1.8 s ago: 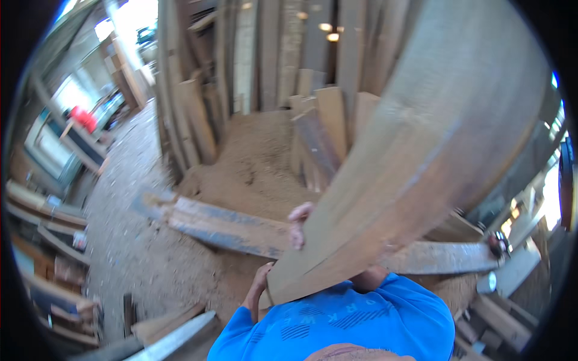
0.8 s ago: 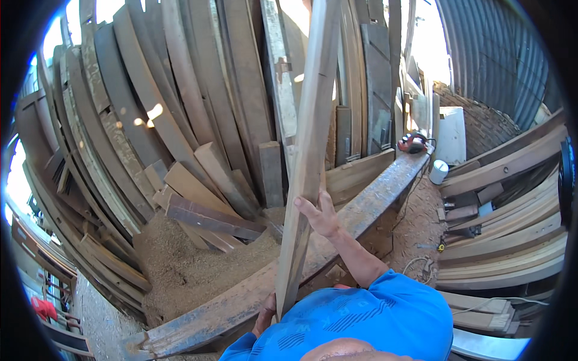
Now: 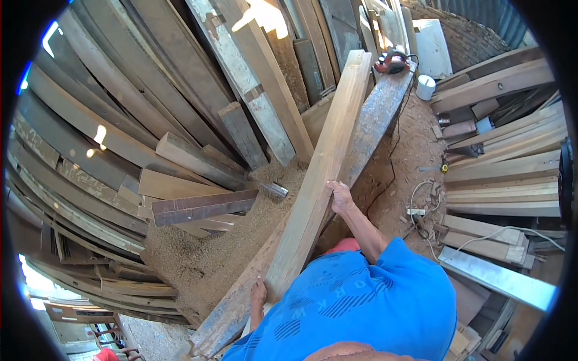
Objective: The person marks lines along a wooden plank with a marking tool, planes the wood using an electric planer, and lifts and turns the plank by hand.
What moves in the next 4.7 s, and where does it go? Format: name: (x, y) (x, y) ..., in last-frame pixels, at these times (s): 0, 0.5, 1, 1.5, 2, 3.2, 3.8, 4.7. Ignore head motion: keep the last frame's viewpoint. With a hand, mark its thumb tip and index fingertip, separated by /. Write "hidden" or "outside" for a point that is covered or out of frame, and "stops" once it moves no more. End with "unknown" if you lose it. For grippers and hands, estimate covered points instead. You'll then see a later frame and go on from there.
long wooden plank with a notched end: (314, 191) (309, 209) (310, 213) (367, 129) stops
left hand: (260, 276)/(260, 283) (253, 269)/(251, 276) (269, 268)/(260, 258) (324, 236)/(315, 216) (381, 179)/(377, 176) (424, 82)/(422, 78) (426, 71)/(424, 70) (398, 62)/(398, 66)
right hand: (327, 183)/(326, 179) (328, 197)/(331, 202) (330, 205)/(335, 208) (362, 222)/(362, 222) (431, 186)/(422, 180) (436, 77)/(425, 75) (436, 65)/(427, 67) (412, 60)/(396, 57)

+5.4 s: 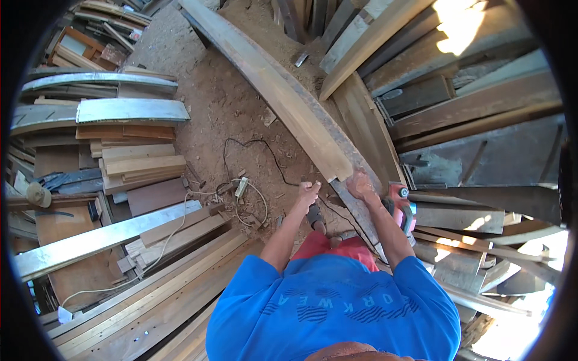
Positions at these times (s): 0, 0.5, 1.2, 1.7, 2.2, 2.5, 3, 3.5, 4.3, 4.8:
long wooden plank with a notched end: (275, 95) (266, 105) (258, 125) (249, 112) (249, 117) (255, 111) (252, 122) (257, 122) (263, 124) (266, 104)
left hand: (318, 183)/(314, 189) (321, 176)/(317, 179) (313, 210)/(302, 211) (312, 206)/(304, 205) (303, 217)/(301, 211) (316, 223)/(315, 217) (303, 231)/(300, 226) (325, 224)/(322, 219) (331, 223)/(329, 220) (320, 267)/(344, 217)
right hand: (346, 182)/(351, 170) (324, 183)/(339, 174) (307, 201)/(300, 211) (307, 200)/(299, 209) (314, 209)/(313, 212) (325, 218)/(325, 224) (310, 233)/(321, 234) (332, 221)/(339, 219) (341, 219)/(346, 219) (450, 219)/(408, 181)

